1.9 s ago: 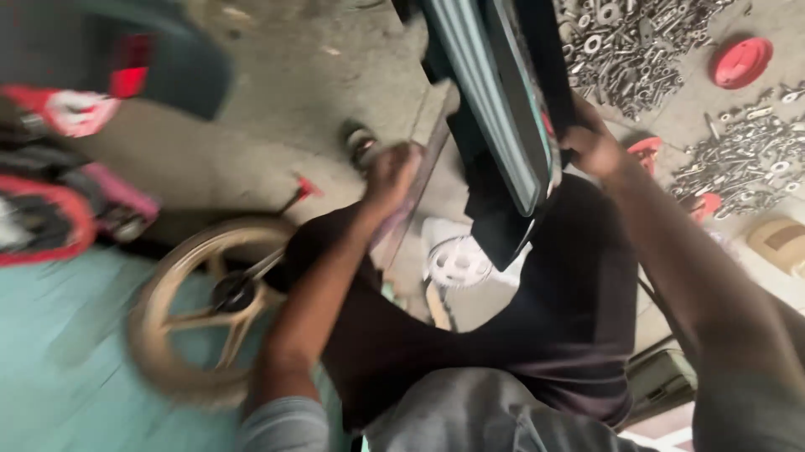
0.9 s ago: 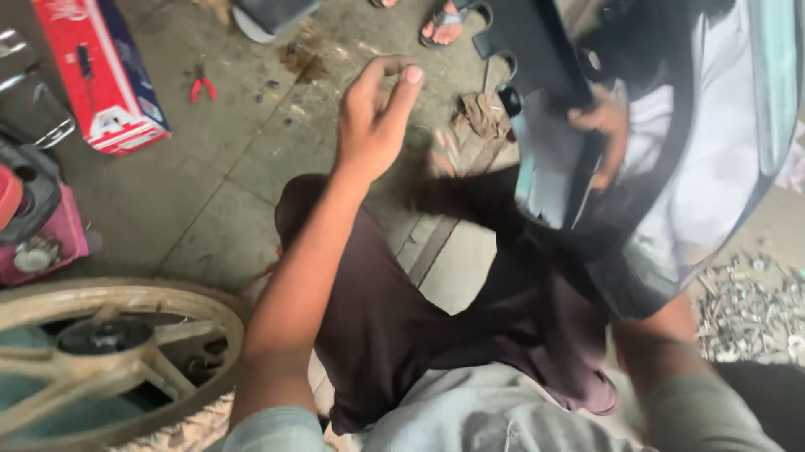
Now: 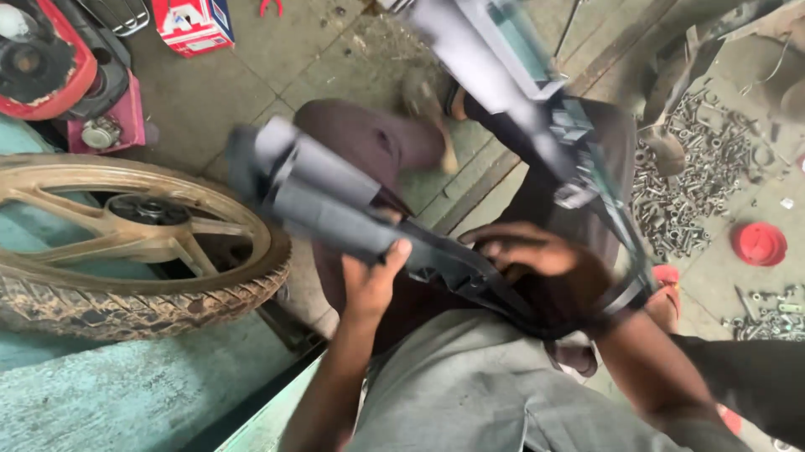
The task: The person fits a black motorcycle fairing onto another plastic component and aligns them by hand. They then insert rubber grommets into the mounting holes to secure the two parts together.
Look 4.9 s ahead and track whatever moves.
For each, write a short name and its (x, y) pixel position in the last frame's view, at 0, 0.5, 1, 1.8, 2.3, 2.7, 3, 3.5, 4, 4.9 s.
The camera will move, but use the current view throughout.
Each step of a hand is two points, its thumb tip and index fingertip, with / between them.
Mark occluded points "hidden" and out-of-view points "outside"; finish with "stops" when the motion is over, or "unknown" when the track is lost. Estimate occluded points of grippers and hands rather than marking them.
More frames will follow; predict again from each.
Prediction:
glossy black motorcycle tail fairing: (541, 138) (481, 181) (439, 144) (439, 144) (439, 144) (439, 144) (439, 144) (439, 144) (519, 159) (470, 241)
black rubber grommet: hidden hidden hidden (474, 191) (483, 191) (491, 196) (490, 200) (480, 208) hidden hidden
left hand: (406, 243)/(397, 219) (394, 289)/(393, 285) (403, 219)/(453, 218) (437, 189)/(454, 155) (475, 201)/(468, 182) (481, 202)/(478, 176) (482, 207)/(481, 177) (472, 203)/(473, 192) (522, 258)/(507, 242) (486, 322)/(470, 293)
right hand: (495, 256)/(467, 240) (589, 237)/(590, 224) (532, 193)/(529, 183) (486, 187)/(482, 181) (488, 203)/(486, 192) (498, 206)/(494, 200) (501, 209)/(498, 202) (497, 216)/(489, 213) outside (634, 298)/(630, 303)

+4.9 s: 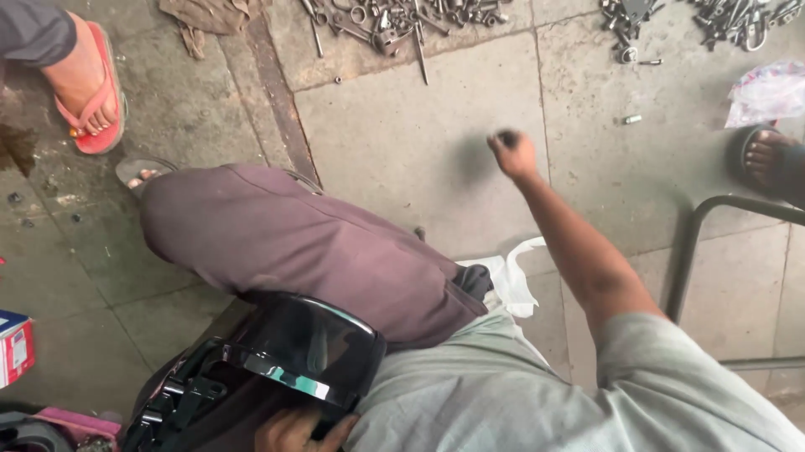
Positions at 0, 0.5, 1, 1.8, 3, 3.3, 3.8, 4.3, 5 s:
glossy black motorcycle tail fairing: (277, 358) (276, 374) (276, 385) (176, 292) (161, 346) (181, 325) (164, 331) (176, 319) (157, 332)
right hand: (490, 135)/(494, 138) outside (535, 3)/outside (390, 355)/(385, 344) (241, 402)/(187, 392) (205, 391)/(181, 388) (217, 362)/(197, 365) (216, 372)/(179, 372) (226, 373)/(189, 375)

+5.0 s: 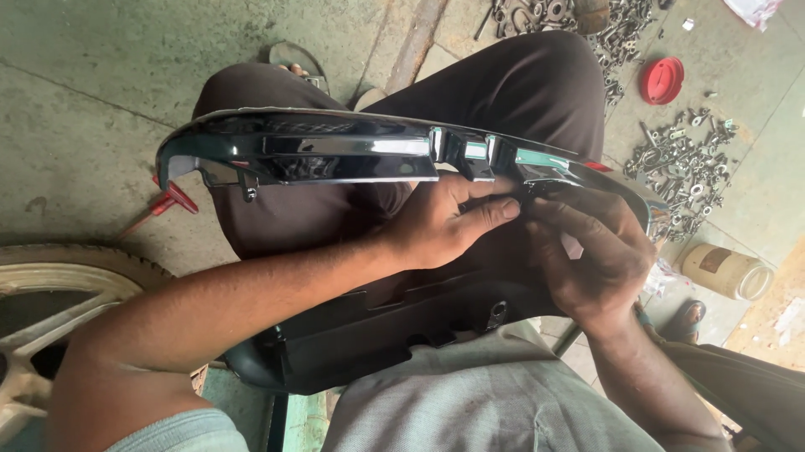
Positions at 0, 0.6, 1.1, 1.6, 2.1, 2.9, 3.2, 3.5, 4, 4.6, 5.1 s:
glossy black motorcycle tail fairing: (447, 151) (444, 155) (447, 162) (450, 158) (453, 155) (454, 141) (452, 135) (451, 142) stops
left hand: (515, 212)/(526, 195) (515, 213)/(531, 194) (512, 216)/(529, 200) (518, 225)/(530, 211) (521, 222)/(529, 211) (521, 216)/(530, 198) (522, 200)/(532, 196) (529, 182)/(541, 187) (528, 184)/(533, 195) (531, 182)/(541, 184) (524, 190)/(535, 187)
right hand: (534, 225)/(544, 206) (536, 213)/(551, 200) (546, 213)/(556, 188) (542, 227)/(553, 206) (549, 228)/(557, 211) (543, 206)/(551, 200) (532, 201)/(548, 182) (542, 213)/(545, 192) (531, 208)/(551, 209) (535, 198)/(550, 193) (548, 222)/(543, 204)

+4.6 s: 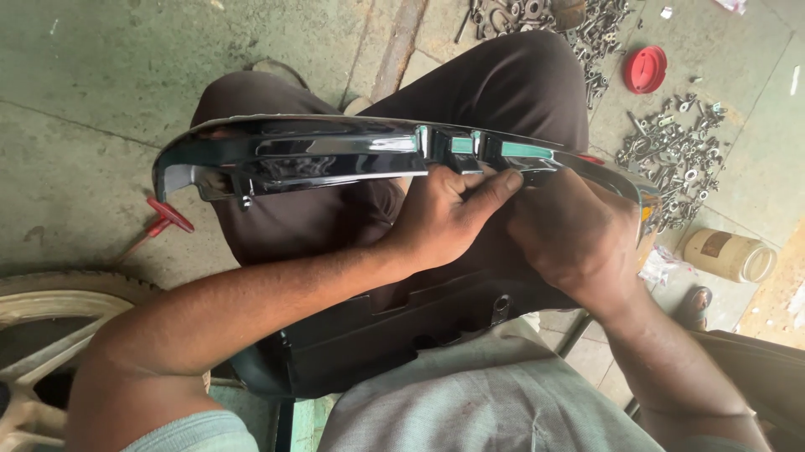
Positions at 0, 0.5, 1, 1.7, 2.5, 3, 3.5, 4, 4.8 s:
glossy black motorcycle tail fairing: (438, 144) (441, 148) (421, 156) (440, 151) (446, 168) (445, 173) (439, 168) (432, 169) (434, 164)
left hand: (515, 181)/(526, 183) (510, 189)/(521, 186) (510, 211)/(519, 198) (519, 215)/(506, 204) (530, 208)/(528, 199) (521, 219)/(526, 204) (516, 218)/(515, 204) (505, 223)/(497, 217) (524, 206)/(519, 181)
right hand: (520, 197)/(534, 191) (535, 219)/(528, 202) (529, 201)/(507, 170) (533, 223)/(547, 204) (542, 226)/(548, 208) (531, 227)/(531, 197) (527, 219)/(533, 201) (524, 221)/(531, 210) (531, 223)/(538, 206)

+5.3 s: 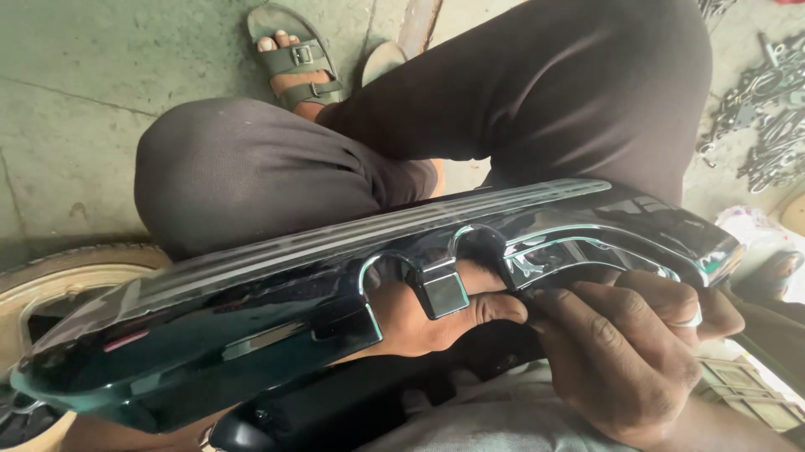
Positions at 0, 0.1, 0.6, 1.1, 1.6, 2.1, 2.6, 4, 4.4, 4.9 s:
glossy black motorcycle tail fairing: (421, 249) (418, 241) (413, 223) (424, 238) (429, 248) (417, 245) (415, 240) (435, 225) (427, 213) (436, 225)
black rubber grommet: (526, 298) (525, 290) (521, 284) (519, 293) (513, 295) (520, 297) (518, 295) (533, 288) (528, 278) (535, 287)
left hand: (505, 281)/(508, 237) (510, 284)/(512, 239) (517, 313)/(513, 273) (514, 321)/(503, 290) (512, 310)/(505, 294) (509, 301)/(508, 292) (514, 308)/(499, 304) (518, 295)/(496, 289) (514, 285)/(494, 289) (518, 291)/(517, 274)
right hand: (538, 304)/(549, 283) (549, 300)/(556, 277) (568, 274)/(579, 286) (579, 330)/(545, 308) (552, 320)/(572, 320) (545, 321)/(566, 309) (533, 318)/(571, 315) (541, 297)/(578, 314) (543, 287)/(571, 314) (553, 310)/(569, 298)

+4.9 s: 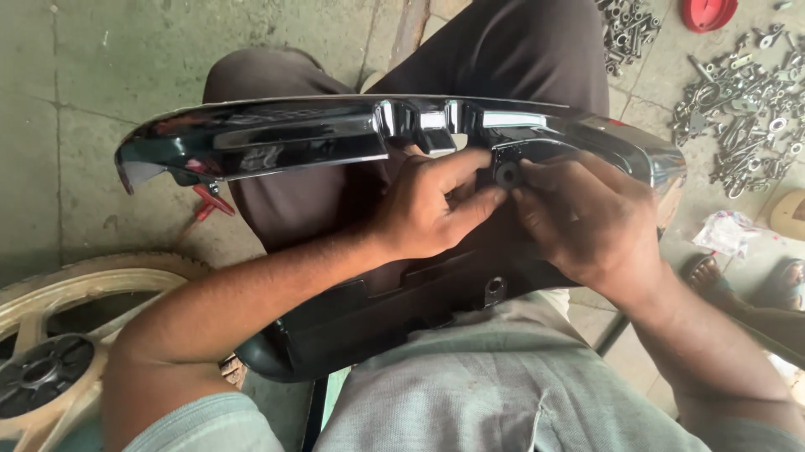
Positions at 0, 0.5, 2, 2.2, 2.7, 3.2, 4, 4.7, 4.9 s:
glossy black motorcycle tail fairing: (418, 123) (404, 119) (414, 130) (420, 131) (411, 133) (409, 131) (406, 114) stops
black rubber grommet: (508, 176) (515, 172) (513, 191) (505, 190) (494, 184) (492, 182) hidden hidden hidden
left hand: (496, 188)/(495, 174) (500, 191)/(489, 174) (486, 210)/(473, 196) (488, 210)/(499, 175) (481, 208)/(496, 180) (475, 204)/(492, 181) (482, 176)/(493, 166) (480, 171)/(487, 163) (478, 164)/(491, 159)
right hand: (524, 189)/(536, 171) (537, 183)/(539, 152) (515, 199)/(532, 179) (515, 192)/(521, 182) (488, 196)/(491, 184) (516, 192)/(508, 170) (493, 169)/(507, 154) (498, 171)/(497, 155) (507, 162)/(506, 157)

